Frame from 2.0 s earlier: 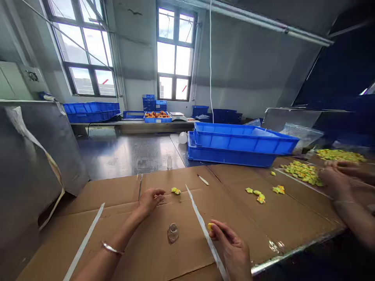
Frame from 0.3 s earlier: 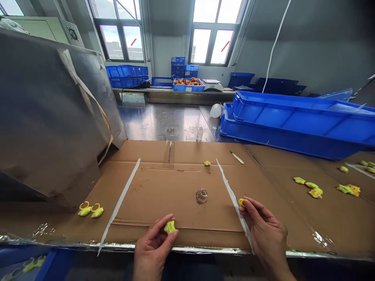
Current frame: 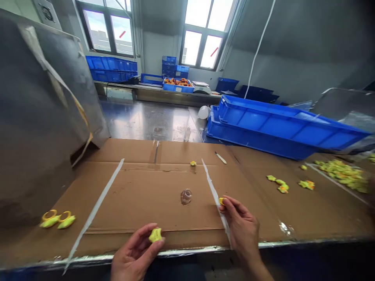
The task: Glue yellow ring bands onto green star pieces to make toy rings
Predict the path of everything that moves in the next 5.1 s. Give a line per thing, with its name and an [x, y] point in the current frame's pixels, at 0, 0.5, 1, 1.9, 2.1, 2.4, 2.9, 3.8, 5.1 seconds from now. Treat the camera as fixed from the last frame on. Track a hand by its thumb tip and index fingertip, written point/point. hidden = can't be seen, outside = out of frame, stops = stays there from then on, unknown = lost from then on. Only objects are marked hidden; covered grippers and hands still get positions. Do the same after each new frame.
green star piece: [155, 235] [157, 235] [159, 235] [159, 240] [159, 240] [159, 242] stops
yellow ring band: [221, 201] [220, 200] [222, 200] [202, 190] [196, 190] [189, 191] [186, 192] [185, 193] [189, 192]
right hand: [224, 200]/[225, 196] [224, 197]/[222, 198] [224, 199]/[224, 197] [204, 186]/[203, 187] [197, 186]/[197, 187] [190, 188]/[188, 191] [187, 188]/[185, 191] [186, 189]/[184, 193] [186, 188]/[190, 190]

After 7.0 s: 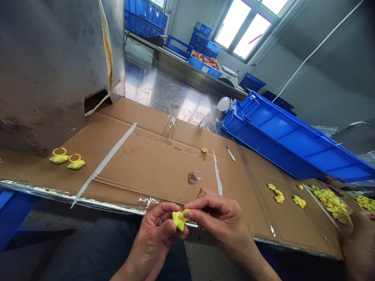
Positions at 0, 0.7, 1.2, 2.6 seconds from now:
green star piece: [178, 221] [177, 226] [177, 227] [182, 245]
yellow ring band: [185, 215] [182, 220] [187, 224] [191, 254]
left hand: [177, 219]/[180, 210] [178, 225]/[177, 216] [179, 225]/[178, 217] [187, 264]/[180, 235]
right hand: [186, 211]/[185, 212] [183, 217]/[182, 221] [190, 225]/[182, 213] [194, 256]/[189, 244]

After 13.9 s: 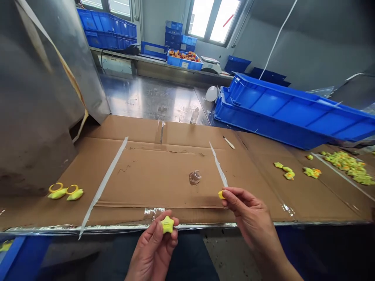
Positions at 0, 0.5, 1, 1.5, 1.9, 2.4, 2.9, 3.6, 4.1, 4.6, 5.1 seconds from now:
green star piece: [168, 225] [166, 227] [170, 219] [159, 223] [156, 227] [157, 228] [157, 229] [157, 229] [158, 229] [171, 229] [172, 244]
yellow ring band: [221, 194] [218, 192] [208, 177] [197, 174] [196, 174] [196, 174] [196, 175] [196, 176] [198, 174] [204, 196] [183, 231]
left hand: [164, 223]/[167, 212] [167, 227]/[166, 215] [173, 228]/[170, 212] [165, 223]/[163, 214] [162, 225]/[162, 213] [161, 224]/[163, 215] [161, 223]/[162, 216] [161, 224]/[162, 216] [162, 226]/[162, 217] [177, 231]/[175, 218] [174, 244]/[179, 226]
right hand: [223, 193]/[223, 190] [220, 190]/[220, 186] [210, 173]/[208, 174] [200, 170]/[197, 172] [197, 171]/[195, 173] [197, 172]/[195, 173] [197, 172]/[195, 174] [196, 172]/[195, 173] [198, 169]/[199, 170] [203, 190]/[203, 191] [184, 225]/[182, 225]

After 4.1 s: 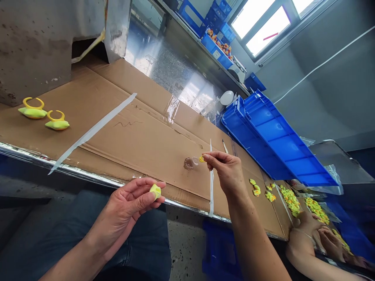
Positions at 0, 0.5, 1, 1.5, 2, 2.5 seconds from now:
green star piece: [155, 191] [171, 195] [173, 208] stops
yellow ring band: [202, 159] [213, 178] [187, 200] [184, 201] [182, 203] [179, 202]
left hand: [156, 191]/[157, 183] [175, 199]/[172, 188] [174, 208]/[177, 195] [172, 207]/[173, 194] stops
right hand: [205, 155]/[203, 156] [215, 172]/[212, 173] [189, 195]/[187, 195] [186, 195]/[183, 195] [184, 199]/[180, 199] [180, 197]/[177, 197]

